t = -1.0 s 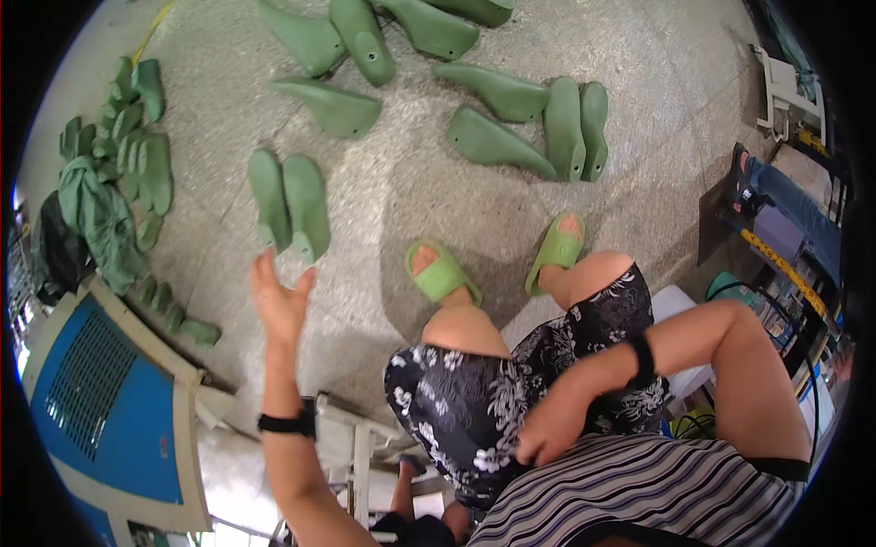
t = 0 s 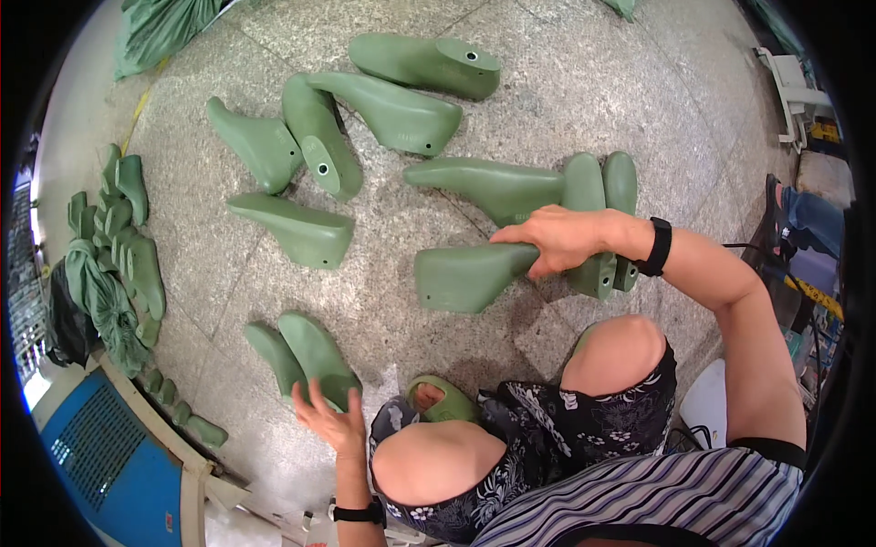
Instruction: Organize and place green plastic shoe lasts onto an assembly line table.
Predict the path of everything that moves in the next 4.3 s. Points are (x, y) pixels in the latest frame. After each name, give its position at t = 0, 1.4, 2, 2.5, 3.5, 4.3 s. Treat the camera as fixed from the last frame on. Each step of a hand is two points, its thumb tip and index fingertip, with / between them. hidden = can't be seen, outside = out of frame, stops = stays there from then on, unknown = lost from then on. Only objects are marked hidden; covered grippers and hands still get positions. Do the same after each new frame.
green plastic shoe last: (472, 273) (447, 254) (446, 253) (520, 275) stops
green plastic shoe last: (493, 186) (559, 95) (555, 81) stops
green plastic shoe last: (397, 114) (397, 114) (371, 100) (422, 174) (471, 284) (471, 284)
green plastic shoe last: (320, 137) (320, 137) (320, 137) (320, 137) (320, 137) (327, 185)
green plastic shoe last: (298, 230) (298, 230) (298, 230) (298, 230) (298, 230) (299, 299)
left hand: (355, 390)/(309, 378) (443, 311)/(417, 279) (446, 309)/(421, 278) (405, 270)/(402, 255) (341, 242)/(303, 245) (291, 298)/(286, 267)
right hand: (539, 278)/(501, 242) (558, 62)/(556, 68) (392, 146)/(386, 78) (401, 200)/(431, 169) (453, 205)/(441, 170) (353, 266)/(326, 250)

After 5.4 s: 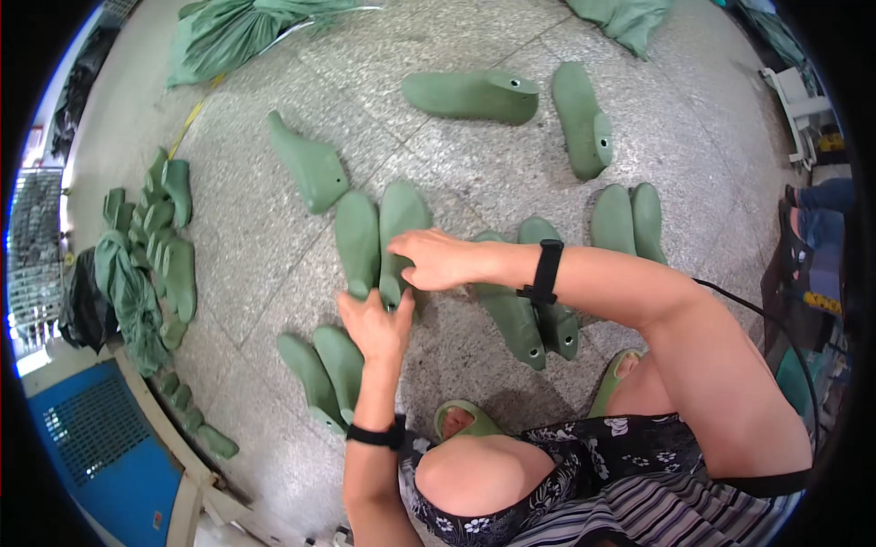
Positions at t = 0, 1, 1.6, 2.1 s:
green plastic shoe last: (471, 96) (433, 118) (445, 132) (445, 132)
green plastic shoe last: (402, 226) (421, 299) stops
green plastic shoe last: (309, 164) (301, 161) (473, 101) (463, 111)
green plastic shoe last: (357, 242) (375, 294) stops
left hand: (407, 295)/(380, 298) (331, 173)/(280, 154) (479, 79)/(469, 85) (360, 271)/(335, 258)
right hand: (414, 265)/(400, 239) (457, 170)/(466, 149) (527, 73)/(505, 87) (438, 178)/(448, 135)

